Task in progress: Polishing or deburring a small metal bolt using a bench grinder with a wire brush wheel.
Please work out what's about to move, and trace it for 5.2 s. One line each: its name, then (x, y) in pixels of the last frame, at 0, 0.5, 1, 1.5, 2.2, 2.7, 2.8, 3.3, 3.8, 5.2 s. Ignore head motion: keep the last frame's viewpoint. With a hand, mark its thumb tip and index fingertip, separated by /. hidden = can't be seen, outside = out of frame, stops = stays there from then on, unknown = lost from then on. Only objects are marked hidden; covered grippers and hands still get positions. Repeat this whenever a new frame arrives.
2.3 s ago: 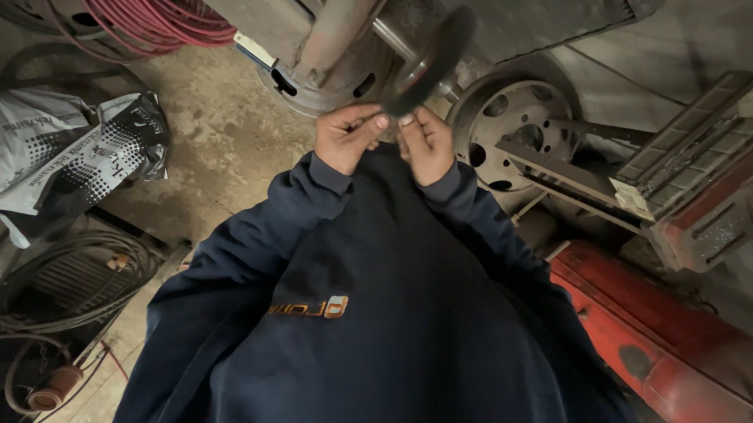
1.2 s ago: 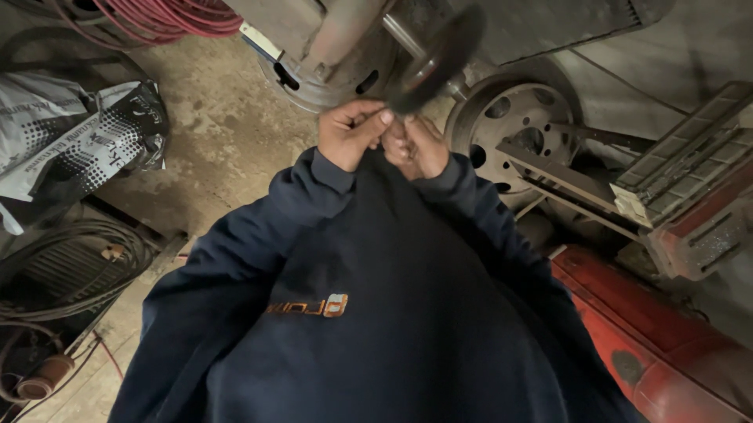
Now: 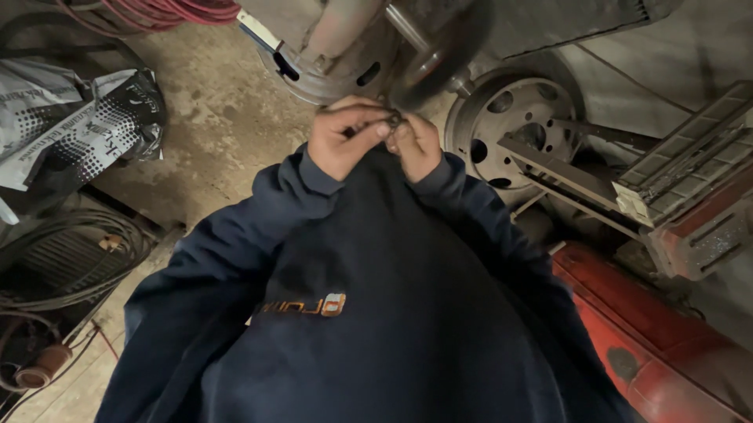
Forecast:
small metal bolt: (394, 120) (391, 125) (402, 111) (408, 107) (408, 109) (401, 113) (401, 114) (405, 114) (408, 112) (413, 113)
left hand: (391, 128)/(389, 114) (384, 125)/(385, 117) (395, 110)/(393, 93) (399, 104)/(397, 94) (398, 107)/(394, 95) (394, 111)/(391, 99) (395, 111)/(393, 99) (399, 111)/(393, 100) (398, 111)/(395, 100) (406, 110)/(400, 99)
right hand: (402, 121)/(393, 141) (388, 129)/(394, 118) (414, 115)/(413, 114) (422, 109)/(414, 115) (423, 109)/(411, 124) (411, 116)/(416, 121) (414, 114)/(419, 121) (419, 112)/(414, 129) (422, 111)/(413, 135) (426, 105)/(416, 133)

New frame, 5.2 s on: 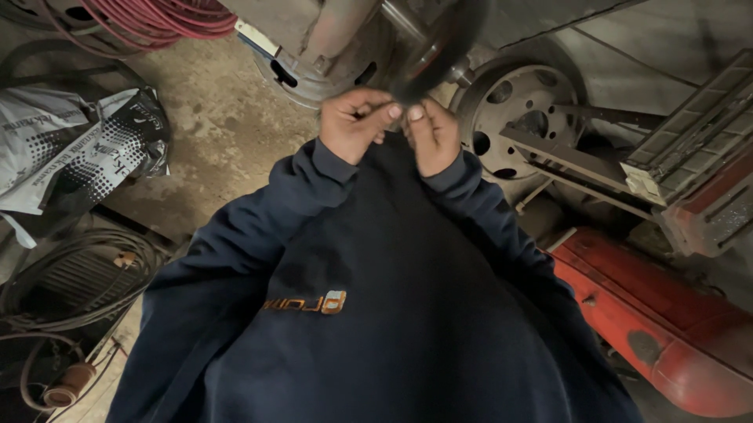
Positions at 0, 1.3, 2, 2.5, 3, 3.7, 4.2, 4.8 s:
small metal bolt: (405, 109) (410, 107) (409, 104) (406, 104) (408, 107) (408, 120) (421, 113) (410, 111)
left hand: (397, 107)/(391, 96) (402, 106)/(396, 97) (402, 103)/(394, 95) (401, 102)/(392, 93) (408, 109)/(395, 101) (397, 128)/(393, 116) (409, 119)/(411, 113) (411, 109)/(415, 103)
right hand: (416, 100)/(409, 129) (414, 102)/(409, 125) (415, 95)/(406, 115) (409, 101)/(394, 107) (415, 106)/(402, 110) (416, 121)/(416, 118) (428, 114)/(424, 109) (410, 110)/(407, 104)

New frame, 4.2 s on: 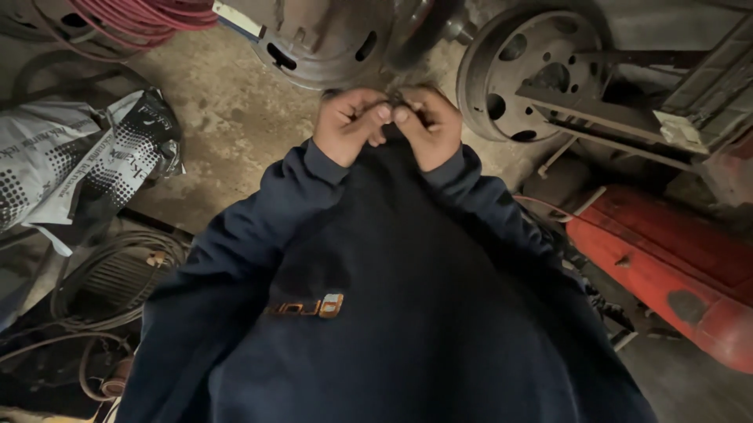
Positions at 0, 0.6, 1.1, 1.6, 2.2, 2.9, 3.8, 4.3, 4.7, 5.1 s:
small metal bolt: (393, 103) (384, 101) (397, 98) (413, 150) (593, 203) hidden hidden hidden hidden hidden
small metal bolt: hidden hidden hidden hidden hidden outside outside (646, 220) (489, 191) (442, 168)
left hand: (384, 110)/(386, 104) (381, 101)/(384, 94) (389, 104)/(394, 98) (414, 153)/(411, 139) (574, 194)/(588, 191) outside outside (666, 233)/(672, 227) (487, 198)/(487, 179) (432, 174)/(429, 157)
right hand: (396, 104)/(393, 99) (387, 99)/(384, 93) (407, 104)/(398, 101) (410, 151)/(417, 135) (594, 209)/(607, 196) (742, 277)/(737, 268) (747, 261)/(733, 246) (643, 215)/(648, 202) (500, 196)/(496, 193) (450, 184)/(452, 177)

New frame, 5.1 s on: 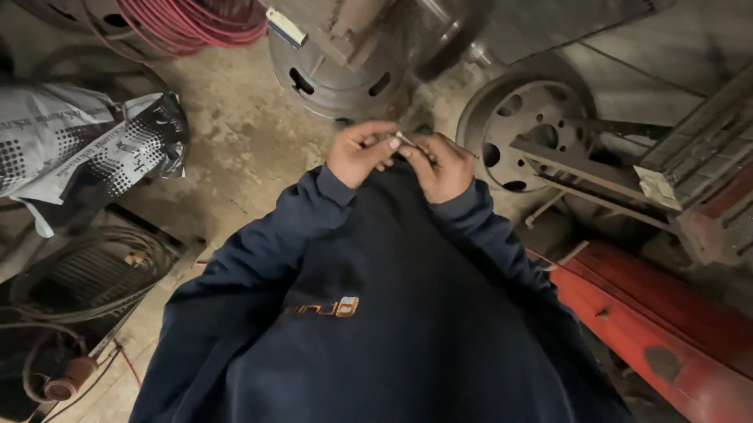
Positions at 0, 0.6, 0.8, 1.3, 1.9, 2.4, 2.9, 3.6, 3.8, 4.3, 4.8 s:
small metal bolt: (404, 139) (408, 104) (407, 100) (411, 97) (412, 98) (412, 105) (411, 103) (410, 105) (408, 105) (403, 107) (396, 118)
left hand: (393, 144)/(394, 130) (400, 111)/(398, 99) (402, 106)/(401, 97) (405, 100)/(402, 83) (404, 100)/(400, 89) (406, 105)/(400, 93) (404, 104)/(400, 95) (405, 106)/(399, 97) (405, 106)/(400, 94) (403, 108)/(397, 97) (389, 117)/(390, 117)
right hand: (406, 148)/(409, 143) (413, 108)/(411, 110) (418, 102)/(410, 110) (430, 96)/(412, 117) (422, 94)/(412, 119) (417, 100)/(425, 122) (420, 104)/(416, 107) (426, 99)/(414, 126) (413, 107)/(397, 115) (406, 110)/(396, 115) (394, 119)/(396, 106)

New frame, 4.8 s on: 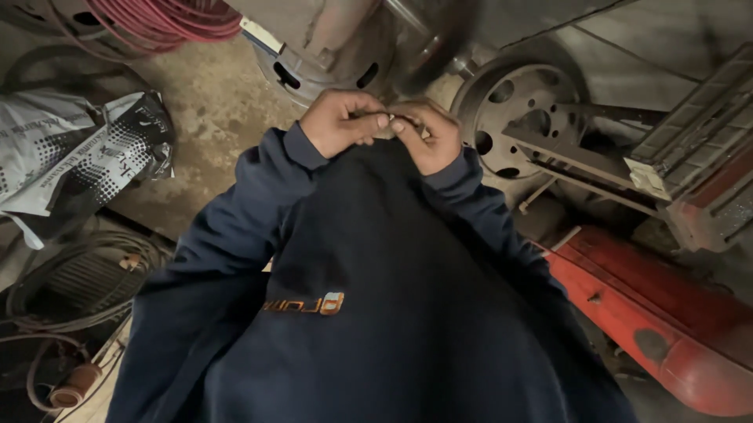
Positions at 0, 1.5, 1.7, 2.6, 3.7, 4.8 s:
small metal bolt: (392, 118) (405, 104) (405, 104) (407, 105) (410, 103) (403, 101)
left hand: (385, 118)/(386, 116) (396, 102)/(395, 92) (397, 101)/(396, 91) (397, 104)/(395, 93) (401, 101)/(398, 93) (394, 101)/(393, 91)
right hand: (391, 119)/(392, 105) (421, 105)/(418, 113) (422, 105)/(419, 115) (417, 109)/(419, 118) (426, 104)/(416, 117) (419, 106)/(414, 115)

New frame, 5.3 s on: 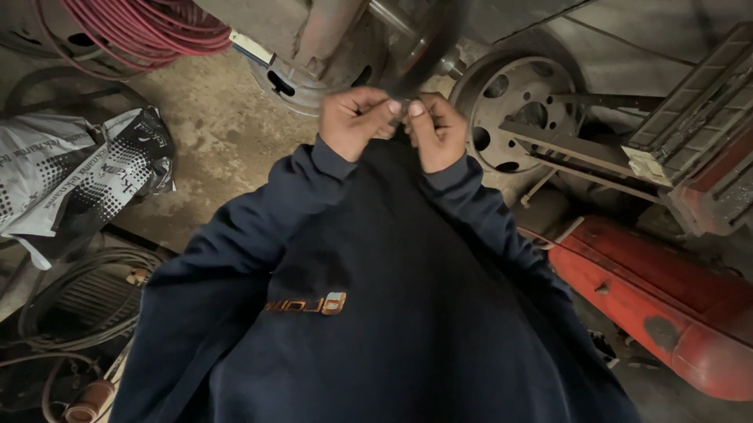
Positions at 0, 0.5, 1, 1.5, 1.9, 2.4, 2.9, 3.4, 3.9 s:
small metal bolt: (404, 105) (394, 102) (399, 102) (413, 125) (475, 184) hidden hidden hidden hidden
left hand: (396, 103)/(393, 101) (385, 106)/(382, 95) (394, 100)/(391, 98) (404, 134)/(406, 118) (455, 179)/(472, 144) (594, 202)/(585, 217) outside outside (425, 252)/(438, 245)
right hand: (418, 102)/(409, 110) (406, 106)/(398, 114) (395, 110)/(399, 128) (423, 130)/(422, 123) (464, 180)/(471, 169) (746, 278)/(745, 282) outside outside (443, 300)/(435, 293)

